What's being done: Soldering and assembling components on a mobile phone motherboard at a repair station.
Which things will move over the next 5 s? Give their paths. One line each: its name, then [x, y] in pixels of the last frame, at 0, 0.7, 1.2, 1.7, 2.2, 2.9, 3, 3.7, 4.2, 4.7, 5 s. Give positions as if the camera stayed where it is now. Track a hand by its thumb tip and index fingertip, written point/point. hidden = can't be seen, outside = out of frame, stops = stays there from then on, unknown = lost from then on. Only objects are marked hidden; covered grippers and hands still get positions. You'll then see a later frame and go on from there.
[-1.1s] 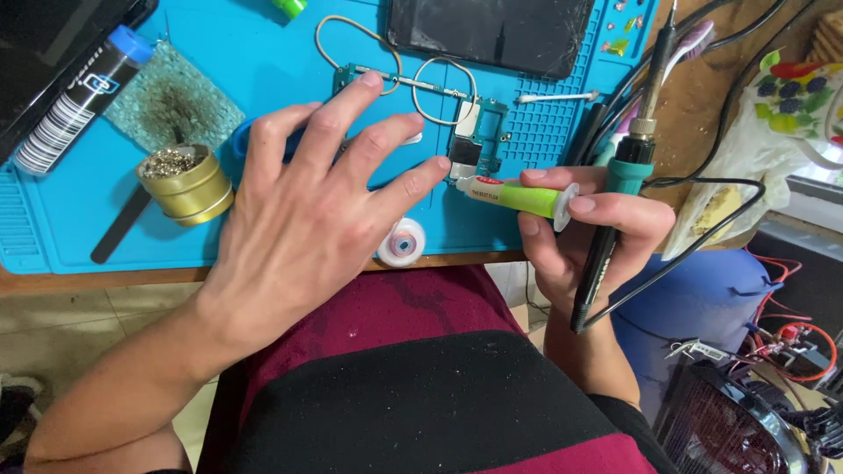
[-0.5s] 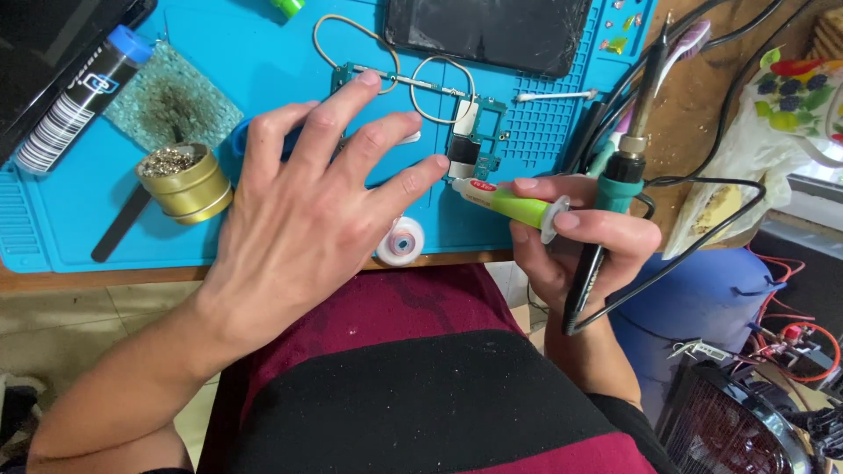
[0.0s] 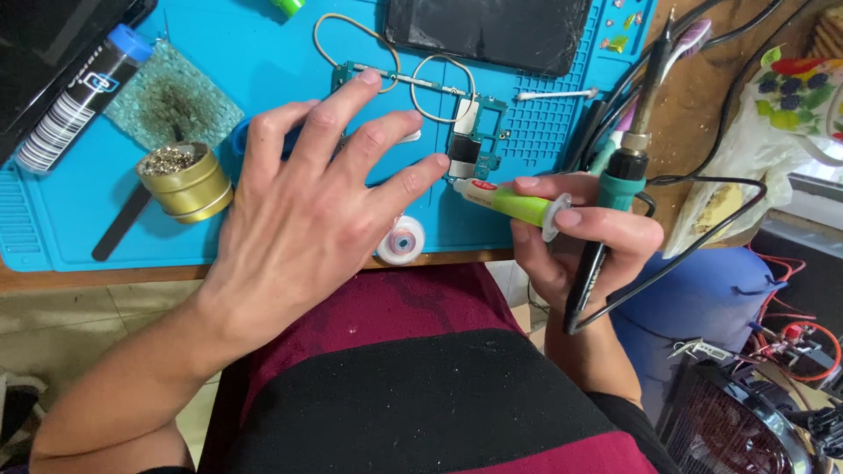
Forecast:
green flux syringe: [507, 203] [504, 201] [502, 200] [509, 201] [507, 195] [575, 219] [575, 228] [588, 444] hidden hidden hidden
black soldering iron with teal grip: [620, 187] [625, 182] [619, 179] [631, 171] [628, 166] [718, 178] [726, 187] [741, 284] [717, 436] [700, 386] [686, 378]
left hand: [404, 167]/[436, 159] [400, 166]/[433, 160] [399, 165]/[432, 161] [400, 166]/[433, 159] [400, 166]/[431, 160] [393, 169]/[432, 155] [407, 181]/[439, 166] [571, 455]/[554, 329] unknown
right hand: [525, 228]/[577, 223] [521, 227]/[570, 216] [518, 226]/[565, 215] [530, 225]/[593, 210] [527, 219]/[589, 206] [602, 244]/[680, 229] [597, 256]/[687, 242] [579, 373]/[683, 336] outside/[653, 451] [644, 449]/[641, 416] [632, 440]/[629, 407]

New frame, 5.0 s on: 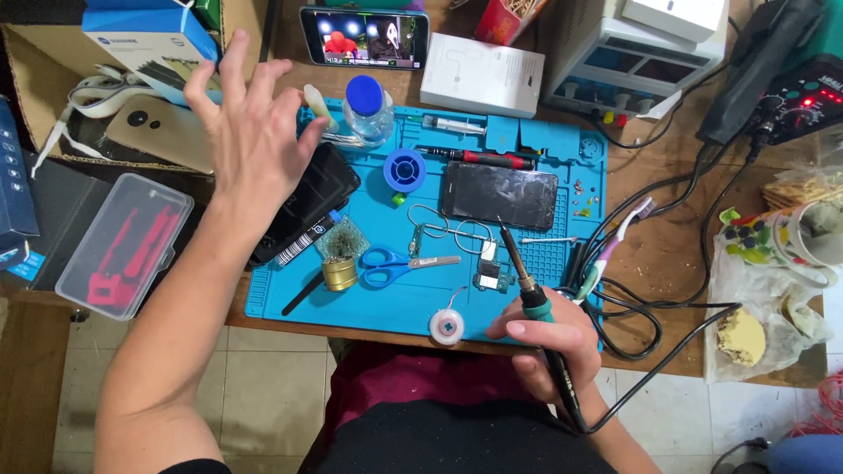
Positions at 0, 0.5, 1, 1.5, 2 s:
black soldering iron with teal grip: [539, 313] [580, 311] [573, 301] [569, 304] [593, 302]
left hand: [324, 115]/[289, 111] [298, 150]/[269, 172] [356, 278]/[344, 261] [407, 278]/[399, 260] [406, 252]/[408, 256]
right hand: [524, 357]/[513, 328] [566, 341]/[570, 323] [555, 320]/[549, 323] [538, 308]/[532, 316] [549, 315]/[556, 315]

